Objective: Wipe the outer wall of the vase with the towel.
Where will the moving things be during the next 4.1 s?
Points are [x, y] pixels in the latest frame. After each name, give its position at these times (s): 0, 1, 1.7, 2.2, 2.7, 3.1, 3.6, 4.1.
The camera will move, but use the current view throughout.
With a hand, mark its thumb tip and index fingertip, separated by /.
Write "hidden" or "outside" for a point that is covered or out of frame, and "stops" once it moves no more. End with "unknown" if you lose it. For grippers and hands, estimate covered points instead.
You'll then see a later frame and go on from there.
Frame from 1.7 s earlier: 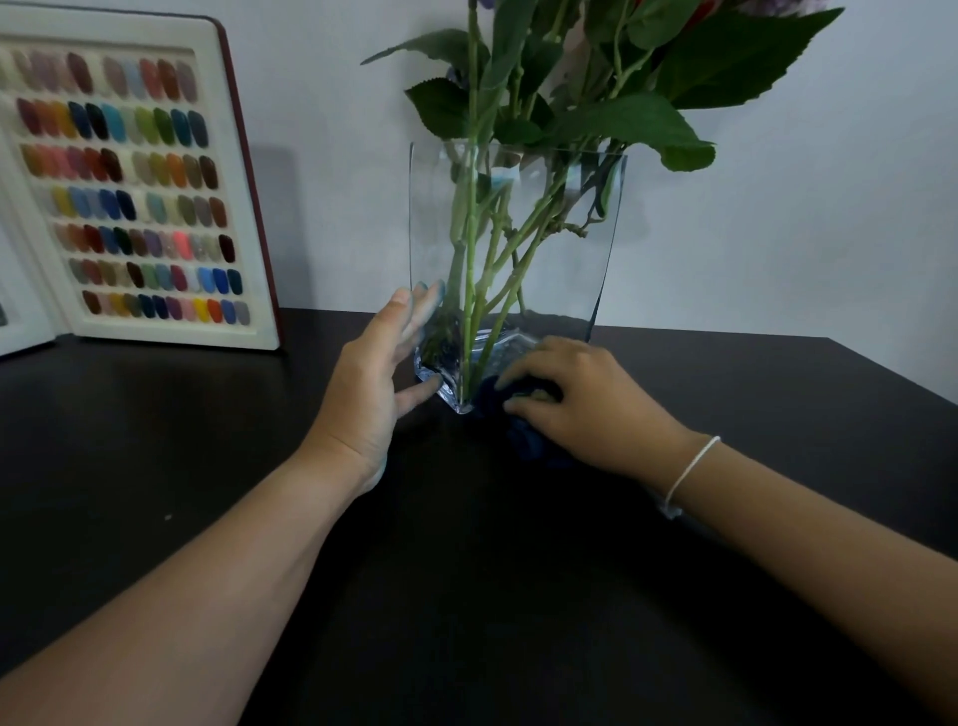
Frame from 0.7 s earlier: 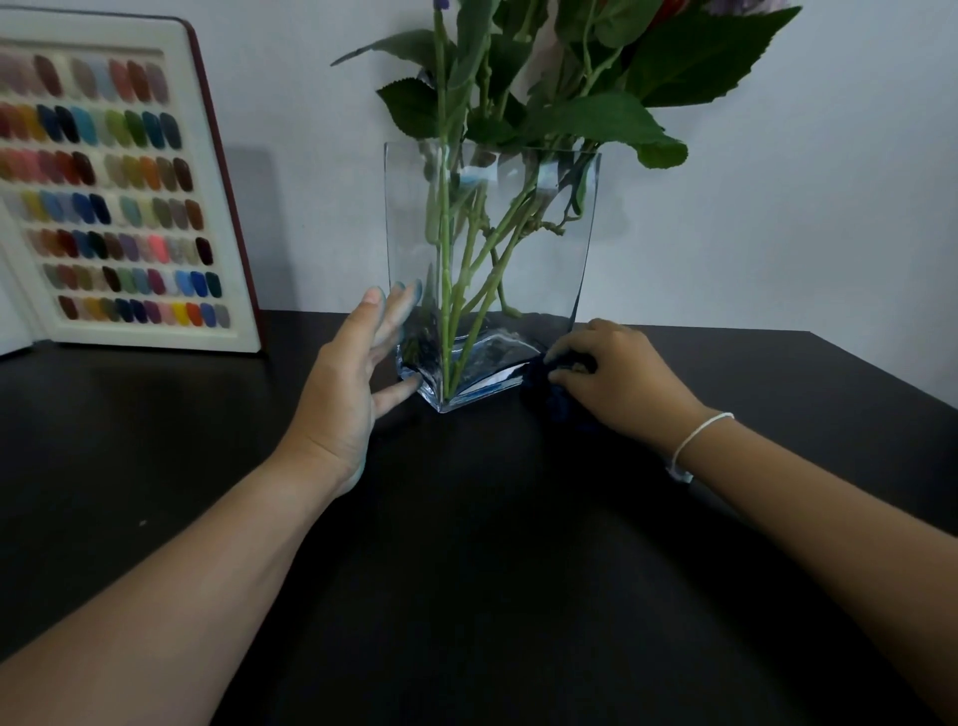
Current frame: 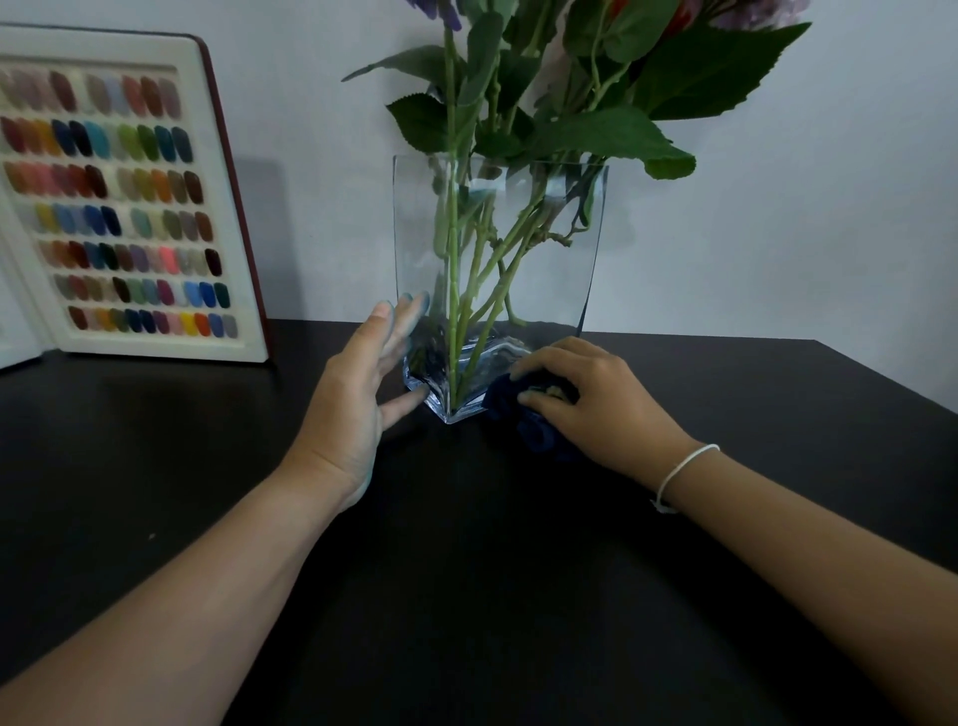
dark blue towel: [533, 415] [569, 239] [576, 307] [583, 374] [594, 383] [596, 274] [561, 245] [491, 375]
right hand: [521, 397]/[509, 378] [578, 236]/[582, 175] [589, 301]/[570, 258] [594, 359]/[564, 339] [602, 377]/[575, 359] [611, 262]/[595, 231] [583, 231]/[574, 191] [507, 387]/[480, 356]

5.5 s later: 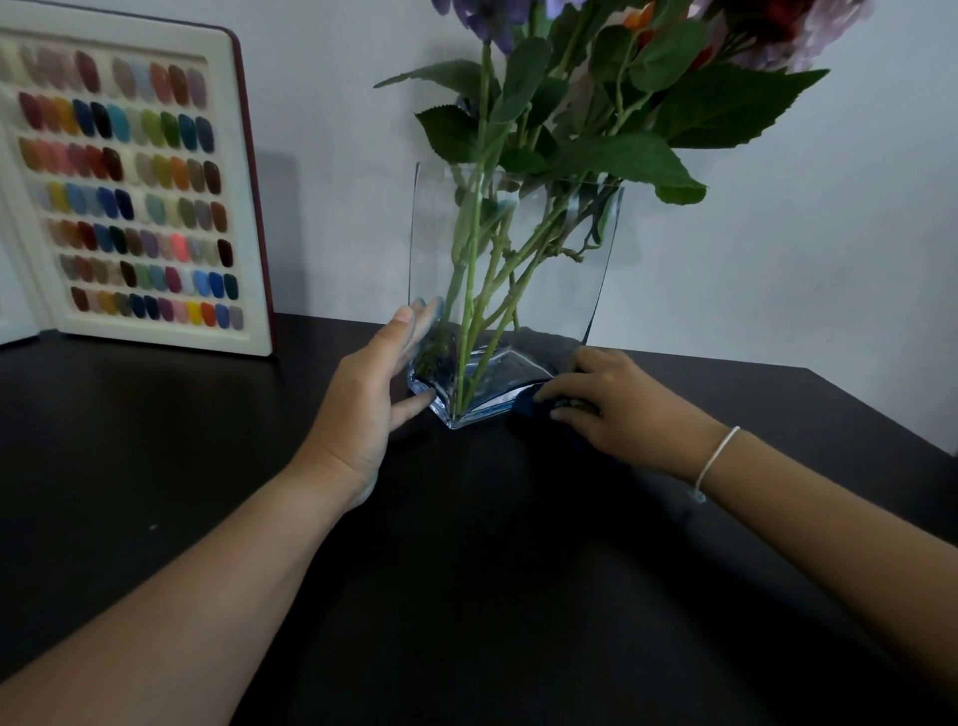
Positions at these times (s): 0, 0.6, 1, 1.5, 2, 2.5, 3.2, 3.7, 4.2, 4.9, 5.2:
dark blue towel: [548, 409] [590, 403] [626, 392] [704, 391] [704, 391] [704, 391] [704, 391] [704, 391] [657, 394] [421, 406] [425, 407]
left hand: [408, 304]/[454, 294] [406, 306]/[450, 292] [433, 324]/[443, 285] [427, 332]/[445, 289] [428, 322]/[431, 284] [411, 283]/[439, 269] [400, 284]/[425, 266] [397, 287]/[423, 268] [389, 377]/[392, 339] [326, 414]/[339, 380] [328, 413]/[340, 380]
right hand: [545, 407]/[525, 390] [582, 397]/[561, 386] [625, 382]/[607, 369] [594, 325]/[592, 282] [583, 358]/[587, 302] [571, 357]/[576, 284] [574, 355]/[576, 283] [604, 338]/[592, 280] [653, 400]/[625, 376] [440, 399]/[418, 385] [442, 404]/[436, 392]

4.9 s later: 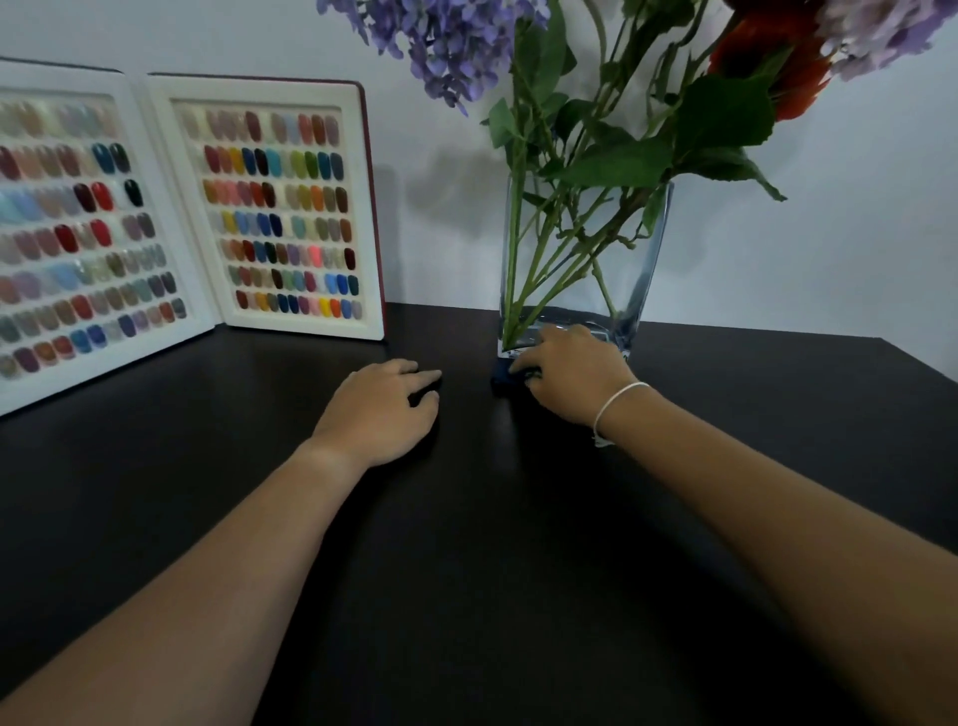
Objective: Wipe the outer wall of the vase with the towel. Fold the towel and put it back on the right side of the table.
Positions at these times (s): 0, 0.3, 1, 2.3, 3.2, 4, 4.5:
dark blue towel: [521, 380] [525, 381] [615, 378] [926, 497] hidden hidden hidden
left hand: [438, 386]/[442, 359] [439, 386]/[443, 359] [437, 385]/[443, 360] [501, 415]/[524, 384] outside outside outside
right hand: [527, 373]/[506, 362] [529, 378]/[522, 367] [612, 371]/[605, 364] [831, 401]/[808, 375] outside outside outside

